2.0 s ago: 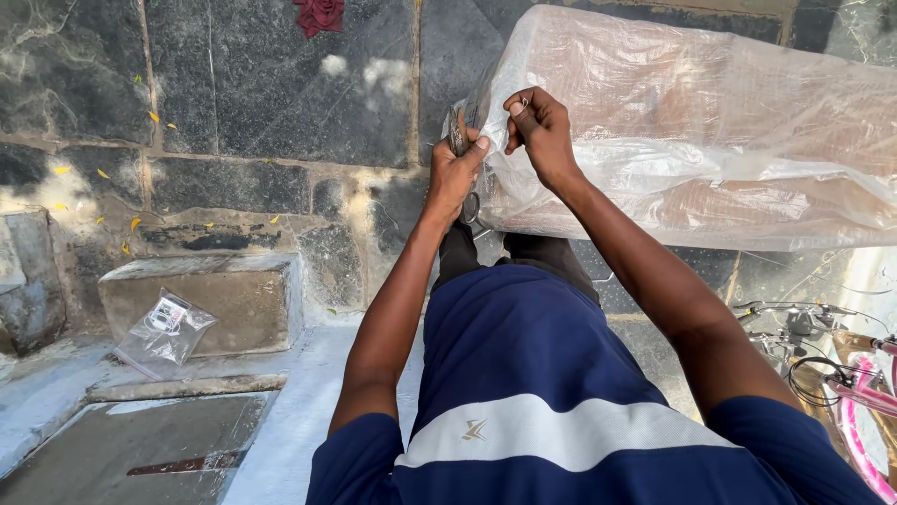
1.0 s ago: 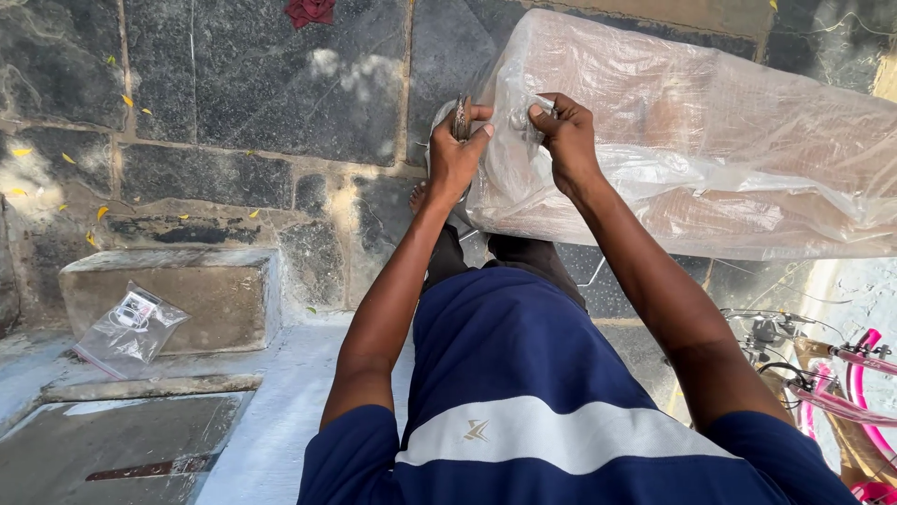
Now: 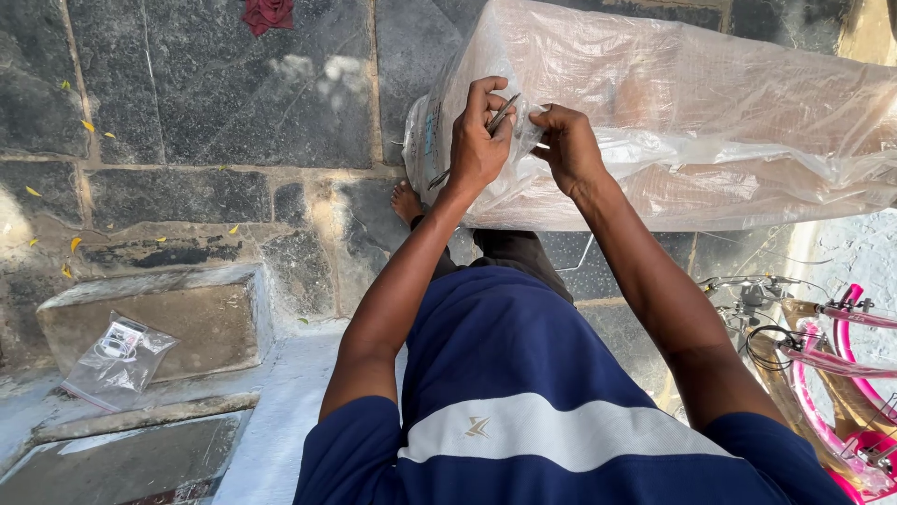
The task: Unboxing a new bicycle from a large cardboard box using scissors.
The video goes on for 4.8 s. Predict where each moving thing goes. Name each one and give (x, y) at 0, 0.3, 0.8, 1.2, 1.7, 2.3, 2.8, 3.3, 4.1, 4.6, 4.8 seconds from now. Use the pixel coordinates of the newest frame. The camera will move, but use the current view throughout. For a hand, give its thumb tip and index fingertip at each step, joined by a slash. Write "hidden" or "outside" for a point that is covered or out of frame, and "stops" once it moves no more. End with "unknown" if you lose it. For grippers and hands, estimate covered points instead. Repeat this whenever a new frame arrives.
large metal scissors: (485, 132) (489, 131) (478, 138) (457, 135) (475, 146) (484, 144) (458, 171) (441, 162) (450, 174) (393, 181) (418, 195)
translucent plastic wrap: (659, 123) (659, 125) (653, 127) (650, 124) (650, 125) (646, 125) (651, 130) (634, 135) (634, 138) (625, 142) (636, 136)
left hand: (510, 117)/(502, 81) (510, 119)/(505, 86) (513, 134)/(512, 98) (479, 136)/(468, 112) (507, 136)/(491, 97) (505, 129)/(503, 91) (471, 149)/(459, 135) (466, 149)/(456, 152) (470, 145)/(467, 144) (397, 126)/(396, 132) (406, 143)/(419, 167)
right hand: (539, 111)/(531, 115) (522, 127)/(520, 121) (519, 142)/(516, 136) (512, 126)/(510, 123) (506, 139)/(503, 135) (519, 132)/(516, 125) (517, 132)/(527, 138) (497, 182)/(494, 170) (542, 93)/(540, 108) (689, 93)/(688, 95) (640, 208)/(642, 208)

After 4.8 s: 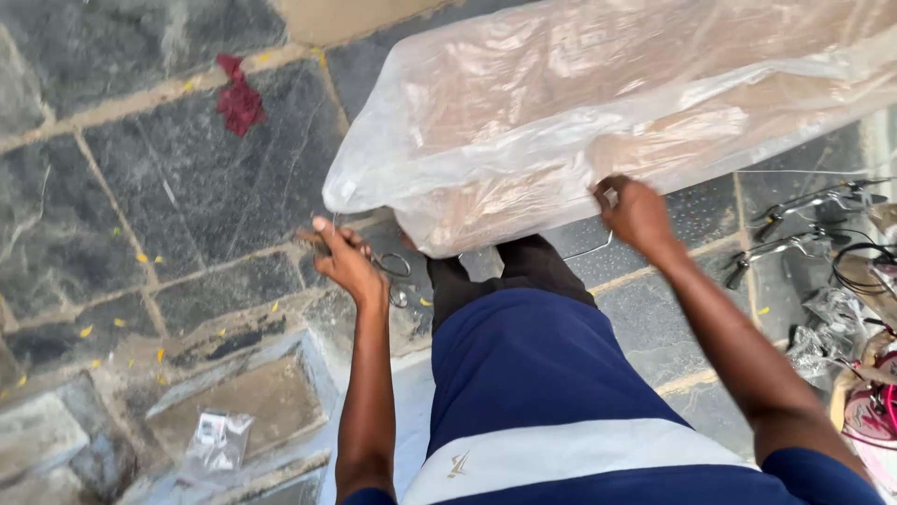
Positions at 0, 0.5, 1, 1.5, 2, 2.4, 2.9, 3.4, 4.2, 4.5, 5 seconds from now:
large metal scissors: (353, 258) (691, 217) (866, 275) outside outside outside outside outside outside outside outside
translucent plastic wrap: (603, 112) (603, 112) (603, 112) (639, 67) (701, 74) (808, 32) (808, 32) (821, 41) (806, 56) (863, 23) (866, 21)
white packing strap: hidden outside outside outside outside outside outside (810, 171) (838, 212) stops
left hand: (323, 217)/(347, 232) (716, 158)/(698, 192) outside outside outside outside outside (841, 223)/(842, 242) outside outside outside
right hand: (588, 194)/(595, 191) (692, 269)/(697, 241) (841, 289)/(828, 302) outside outside outside outside outside outside outside outside

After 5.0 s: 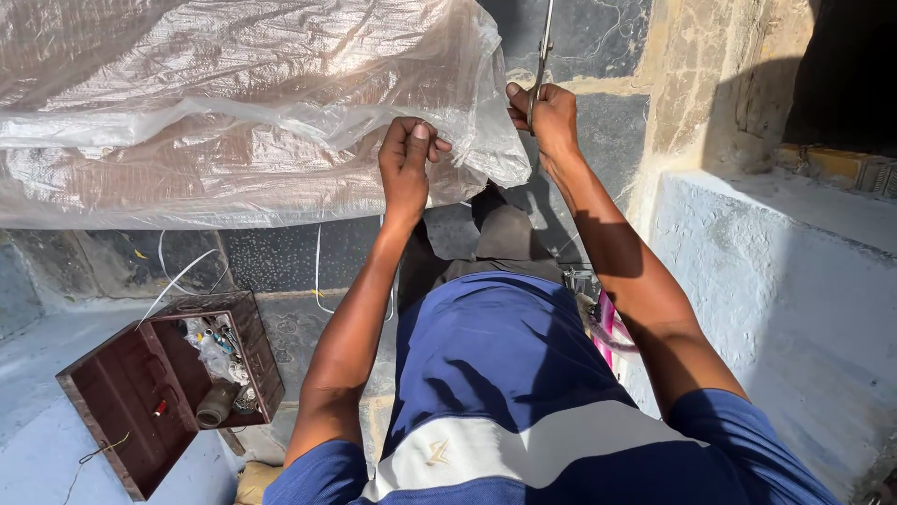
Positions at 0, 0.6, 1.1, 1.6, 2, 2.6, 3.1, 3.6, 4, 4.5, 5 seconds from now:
large metal scissors: (542, 56) (510, 113) (627, 173) (589, 195) (543, 117) (504, 88) (531, 64) (517, 57) outside (473, 70) (525, 90)
translucent plastic wrap: (259, 112) (250, 132) (250, 132) (250, 132) (250, 132) (250, 132) (225, 159) (224, 146) (338, 121) (368, 151) (378, 158)
thin white string: hidden (472, 170) (558, 214) (438, 108) (466, 136) (479, 120) (524, 136) (544, 107) outside outside outside
left hand: (423, 127)/(433, 134) (470, 191)/(463, 186) (518, 231)/(516, 217) (517, 169)/(528, 79) (521, 195)/(572, 140) (471, 127)/(480, 149) (456, 179)/(460, 199) (468, 111)/(477, 115) (484, 155)/(507, 168) (489, 145)/(512, 159) (505, 153)/(489, 141)
right hand: (510, 87)/(518, 103) (535, 175)/(546, 164) (599, 240)/(612, 236) (561, 246)/(608, 236) (529, 163)/(559, 162) (498, 149)/(534, 138) (526, 124)/(536, 123) (508, 119)/(535, 109) outside (516, 95)/(527, 80) (562, 126)/(600, 122)

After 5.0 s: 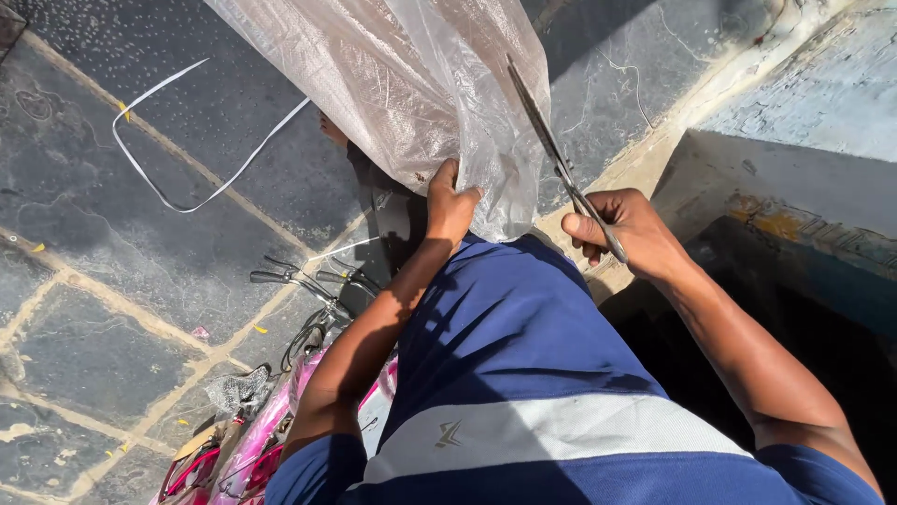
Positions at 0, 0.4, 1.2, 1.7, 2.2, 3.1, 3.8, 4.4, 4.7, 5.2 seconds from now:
large metal scissors: (563, 168) (535, 227) (490, 188) (470, 173) (474, 165) (451, 160) (485, 205) (445, 49) (502, 107) (439, 150)
translucent plastic wrap: (413, 84) (410, 81) (391, 83) (393, 73) (387, 36) (376, 47) (367, 33) (345, 10) (347, 38) (351, 32)
left hand: (480, 187)/(477, 167) (486, 151)/(490, 168) (463, 179)/(468, 186) (439, 194)/(451, 199) (422, 139)/(428, 131) (411, 141)/(414, 145) (397, 145)/(405, 151) (399, 111)/(408, 106) (402, 109)/(415, 134) (386, 104)/(403, 123)
right hand: (565, 218)/(579, 240) (551, 237)/(565, 284) (496, 217)/(516, 242) (481, 203)/(495, 233) (481, 194)/(491, 230) (459, 187)/(477, 214) (503, 251)/(535, 240) (454, 97)/(464, 97) (478, 167)/(511, 180) (444, 192)/(465, 220)

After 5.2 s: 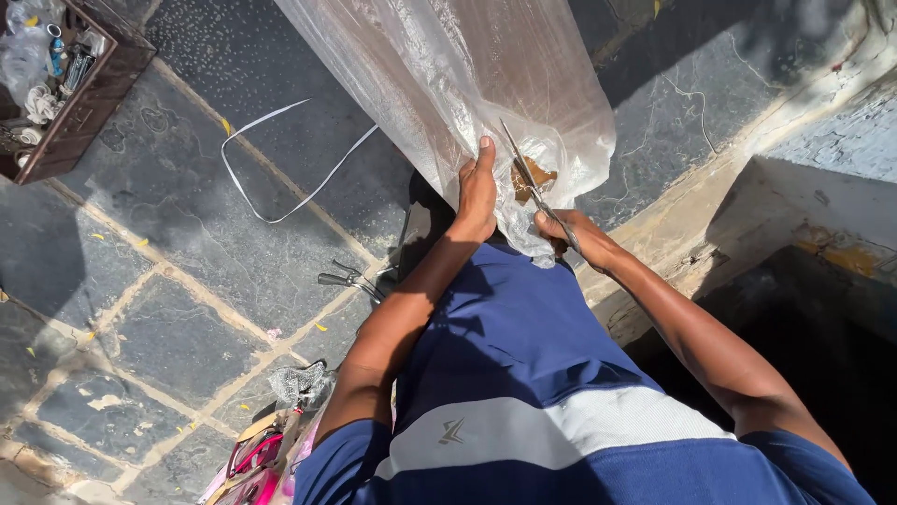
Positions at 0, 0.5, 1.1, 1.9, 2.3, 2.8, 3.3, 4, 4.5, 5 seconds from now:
large metal scissors: (530, 182) (526, 171) (514, 160) (504, 160) (505, 151) (500, 147) (482, 123) (480, 120) (497, 132) (487, 121)
translucent plastic wrap: (469, 84) (471, 81) (466, 73) (461, 72) (455, 69) (453, 73) (450, 75) (432, 20) (408, 25) (416, 25)
left hand: (484, 140)/(490, 154) (481, 144)/(489, 153) (478, 147)/(493, 155) (466, 150)/(480, 154) (463, 150)/(476, 156) (454, 152)/(471, 154) (442, 162)/(463, 161) (445, 62)/(427, 64) (455, 50)/(448, 54) (436, 51)/(464, 66)
right hand: (534, 221)/(547, 246) (531, 207)/(545, 227) (512, 206)/(541, 206) (508, 186)/(514, 209) (519, 177)/(515, 205) (506, 172)/(519, 195) (487, 153)/(501, 174) (472, 157)/(498, 173) (488, 155)/(505, 179) (482, 140)/(498, 163)

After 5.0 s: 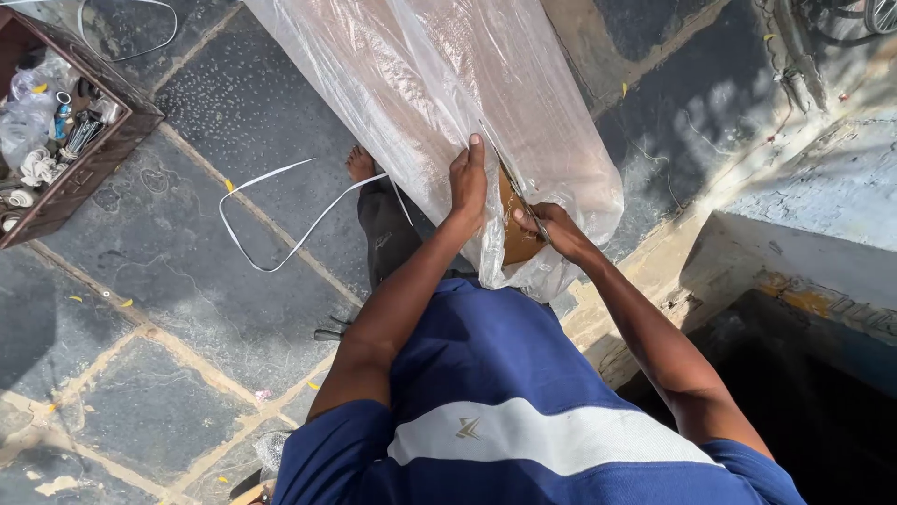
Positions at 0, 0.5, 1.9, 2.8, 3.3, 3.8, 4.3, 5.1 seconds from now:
large metal scissors: (519, 194) (505, 173) (481, 140) (493, 155) (480, 133) (470, 120) (454, 106) (455, 95)
translucent plastic wrap: (455, 112) (448, 109) (443, 102) (408, 60) (396, 59) (392, 46) (365, 16) (386, 25)
left hand: (476, 135)/(493, 145) (470, 139)/(479, 146) (443, 139)/(439, 154) (452, 88)/(452, 100) (446, 95)/(448, 121) (437, 90)/(441, 117) (422, 89)/(428, 115) (428, 44)/(426, 83)
right hand: (517, 211)/(525, 230) (506, 198)/(516, 216) (480, 166)/(494, 190) (474, 168)/(502, 196) (481, 154)/(497, 182) (465, 147)/(483, 168) (446, 137)/(468, 161) (449, 126)/(468, 160)

